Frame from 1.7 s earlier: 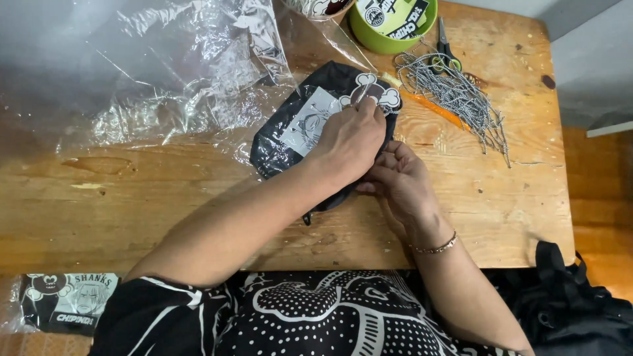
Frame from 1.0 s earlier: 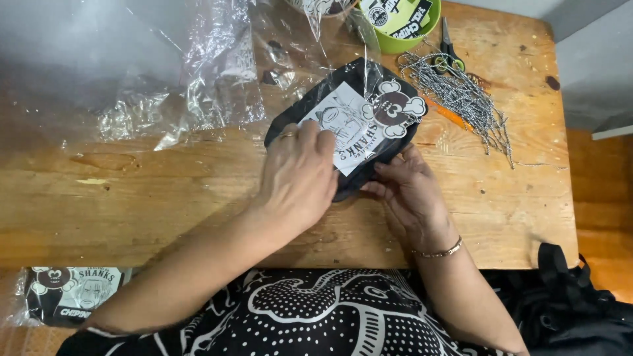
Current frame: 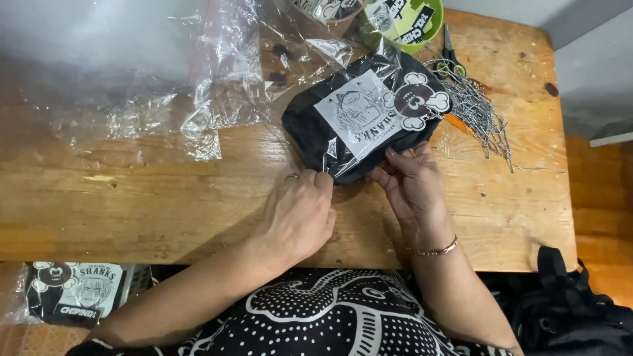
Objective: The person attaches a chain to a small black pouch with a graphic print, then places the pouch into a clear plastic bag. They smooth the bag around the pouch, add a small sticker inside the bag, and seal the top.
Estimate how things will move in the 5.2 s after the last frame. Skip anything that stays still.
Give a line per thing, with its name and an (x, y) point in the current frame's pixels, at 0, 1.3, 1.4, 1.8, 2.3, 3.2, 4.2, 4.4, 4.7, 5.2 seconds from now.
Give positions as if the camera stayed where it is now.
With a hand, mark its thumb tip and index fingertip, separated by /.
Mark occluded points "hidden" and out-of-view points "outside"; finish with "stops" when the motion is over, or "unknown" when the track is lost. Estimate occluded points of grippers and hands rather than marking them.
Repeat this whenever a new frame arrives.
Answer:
black pouch with white graphic print: (360, 116) (343, 126) (342, 126) (329, 128) (340, 128) (342, 135) (328, 136) (327, 133) (323, 127) (320, 123)
clear plastic bag: (338, 89) (326, 114) (330, 115) (328, 118) (344, 121) (346, 133) (339, 141) (338, 140) (337, 136) (331, 133)
left hand: (324, 211)/(321, 199) (451, 123)/(434, 82) (443, 120)/(430, 110) (449, 111)/(447, 124) (473, 140)/(455, 89) (406, 192)/(389, 136) (394, 185)/(383, 138) (393, 195)/(384, 147) (400, 211)/(393, 156) (392, 217)/(396, 149)
right hand: (388, 151)/(405, 142) (387, 179)/(395, 139) (382, 180)/(393, 141) (369, 173)/(378, 140) (368, 171)/(371, 146) (371, 178)/(376, 165) (354, 207)/(366, 189) (354, 206)/(367, 189) (356, 204)/(368, 185) (373, 192)/(382, 178)

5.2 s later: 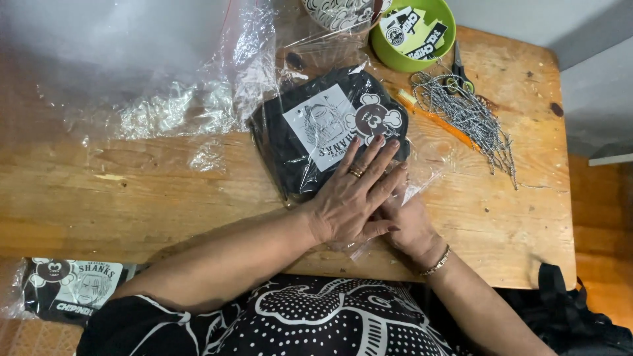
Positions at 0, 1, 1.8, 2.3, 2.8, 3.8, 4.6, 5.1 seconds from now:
black pouch with white graphic print: (328, 131) (315, 120) (346, 151) (333, 135) (331, 125) (316, 120) (318, 120) (311, 115)
clear plastic bag: (344, 143) (337, 137) (359, 169) (354, 166) (348, 160) (341, 156) stops
left hand: (401, 229)/(407, 162) (400, 232)/(402, 159) (418, 221)/(410, 180) (422, 227)/(425, 184) (417, 234)/(426, 177) (421, 226)/(416, 157) (437, 220)/(429, 169) (427, 224)/(428, 167)
right hand: (378, 202)/(388, 188) (377, 199)/(384, 183) (371, 199)/(378, 182) (375, 204)/(382, 186) (379, 208)/(385, 189) (379, 205)/(384, 184) (374, 200)/(377, 177) (374, 198)/(376, 174)

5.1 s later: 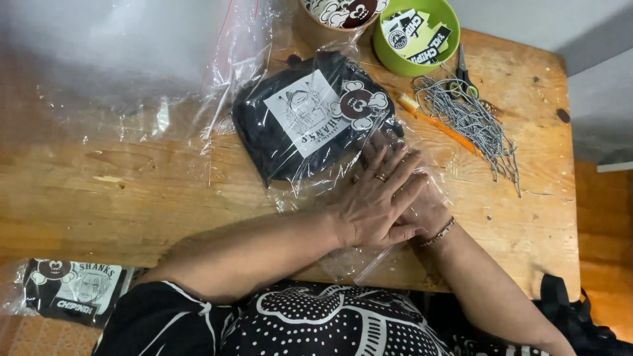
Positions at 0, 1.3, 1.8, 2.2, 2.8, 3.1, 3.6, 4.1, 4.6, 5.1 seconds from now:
black pouch with white graphic print: (313, 119) (318, 124) (317, 120) (322, 126) (333, 126) (333, 124) (330, 125) (337, 129) (335, 132) (343, 130)
clear plastic bag: (336, 163) (340, 169) (340, 169) (346, 175) (357, 176) (359, 175) (352, 178) (350, 174) (351, 175) (357, 172)
left hand: (426, 233)/(428, 176) (372, 135)/(360, 96) (385, 143)/(376, 106) (416, 178)/(417, 125) (392, 160)/(393, 121) (388, 169)/(395, 122) (370, 134)/(374, 107) (344, 107)/(324, 73) (326, 88)/(311, 83) (343, 90)/(317, 78)
right hand: (374, 203)/(377, 179) (357, 190)/(356, 155) (350, 171)/(363, 134) (369, 166)/(381, 139) (381, 196)/(385, 158) (408, 244)/(396, 196) (387, 141)/(385, 117) (398, 128)/(421, 106) (411, 126)/(411, 133) (425, 120)/(431, 122)

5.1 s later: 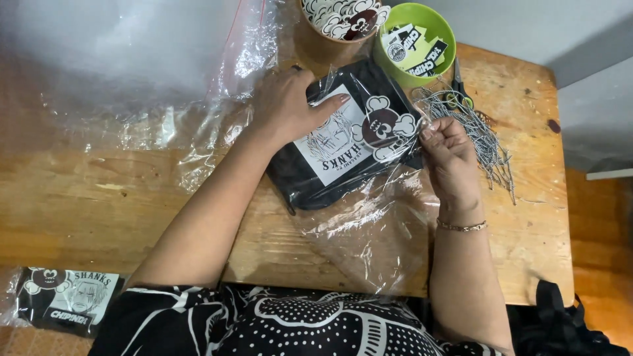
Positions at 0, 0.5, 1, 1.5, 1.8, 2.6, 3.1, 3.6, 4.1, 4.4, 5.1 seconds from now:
black pouch with white graphic print: (342, 136) (341, 142) (350, 148) (357, 147) (353, 146) (380, 133) (344, 141) (334, 143) (332, 141) (334, 140) (337, 143)
clear plastic bag: (356, 178) (355, 178) (367, 175) (367, 169) (366, 167) (389, 152) (360, 181) (359, 182) (350, 179) (351, 178) (364, 189)
left hand: (343, 98)/(317, 86) (335, 77)/(327, 94) (338, 91)/(339, 95) (330, 89)/(345, 94) (331, 88)/(346, 91) (332, 92)/(347, 101) (318, 110)/(304, 93) (363, 128)/(353, 90) (358, 138)/(362, 93) (368, 139)/(366, 103) (375, 109)/(367, 111)
right hand: (422, 127)/(427, 130) (424, 127)/(428, 129) (459, 107)/(432, 115) (385, 137)/(432, 79) (387, 145)/(434, 68) (468, 68)/(482, 61) (405, 132)/(427, 120) (387, 156)/(389, 143) (366, 140)/(372, 133) (377, 156)/(370, 138) (460, 112)/(455, 107)

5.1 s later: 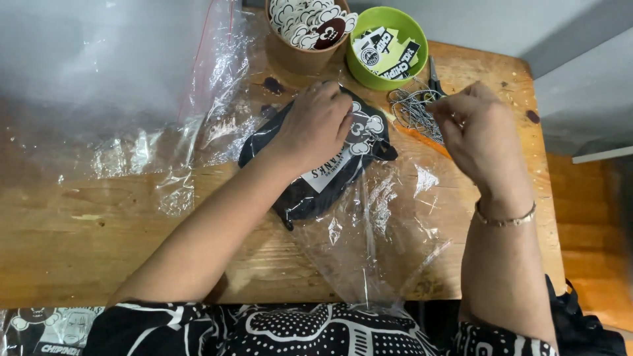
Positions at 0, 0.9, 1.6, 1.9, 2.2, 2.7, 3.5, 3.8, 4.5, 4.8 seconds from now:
small black sticker with white lettering: hidden hidden hidden (395, 47) (398, 40) (404, 49) (397, 41) (412, 65) (395, 166) (388, 171)
left hand: (351, 116)/(343, 118) (372, 57)/(378, 66) (375, 64)/(381, 59) (379, 56)/(380, 51) (373, 49)/(382, 41) (385, 49)/(394, 51) (378, 49)/(390, 40) (399, 77)/(399, 80) (371, 176)/(375, 178) (367, 184)/(371, 181)
right hand: (435, 113)/(430, 108) (398, 75)/(407, 64) (400, 59)/(399, 62) (404, 50)/(403, 51) (401, 48)/(409, 45) (417, 47)/(425, 54) (427, 13)/(414, 43) (424, 61)/(421, 64) (417, 162)/(412, 165) (391, 174)/(387, 172)

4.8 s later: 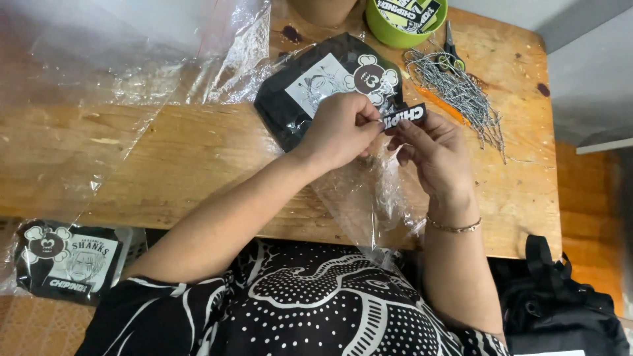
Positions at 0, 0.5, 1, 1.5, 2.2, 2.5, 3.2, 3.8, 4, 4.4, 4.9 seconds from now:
clear plastic bag: (354, 147) (352, 145) (354, 145) (353, 135) (348, 125) (349, 120) (354, 130) stops
small black sticker with white lettering: (401, 118) (419, 141) (435, 151) (422, 182) (354, 114) (348, 88) (321, 78) (316, 69) stops
left hand: (379, 127)/(383, 126) (389, 210)/(384, 172) (376, 196)/(374, 174) (398, 157)/(395, 153) (430, 170)/(428, 170) (442, 161)/(429, 157) (297, 63)/(305, 50) (306, 71)/(301, 54) (297, 72)/(301, 55) (296, 77)/(302, 54) (300, 78)/(305, 61)
right hand: (402, 122)/(399, 122) (421, 139)/(430, 145) (437, 148)/(440, 146) (417, 176)/(415, 177) (357, 108)/(359, 102) (347, 88)/(355, 74) (328, 85)/(322, 69) (317, 87)/(312, 74) (322, 87)/(314, 73) (332, 93)/(313, 71) (317, 88)/(307, 72)

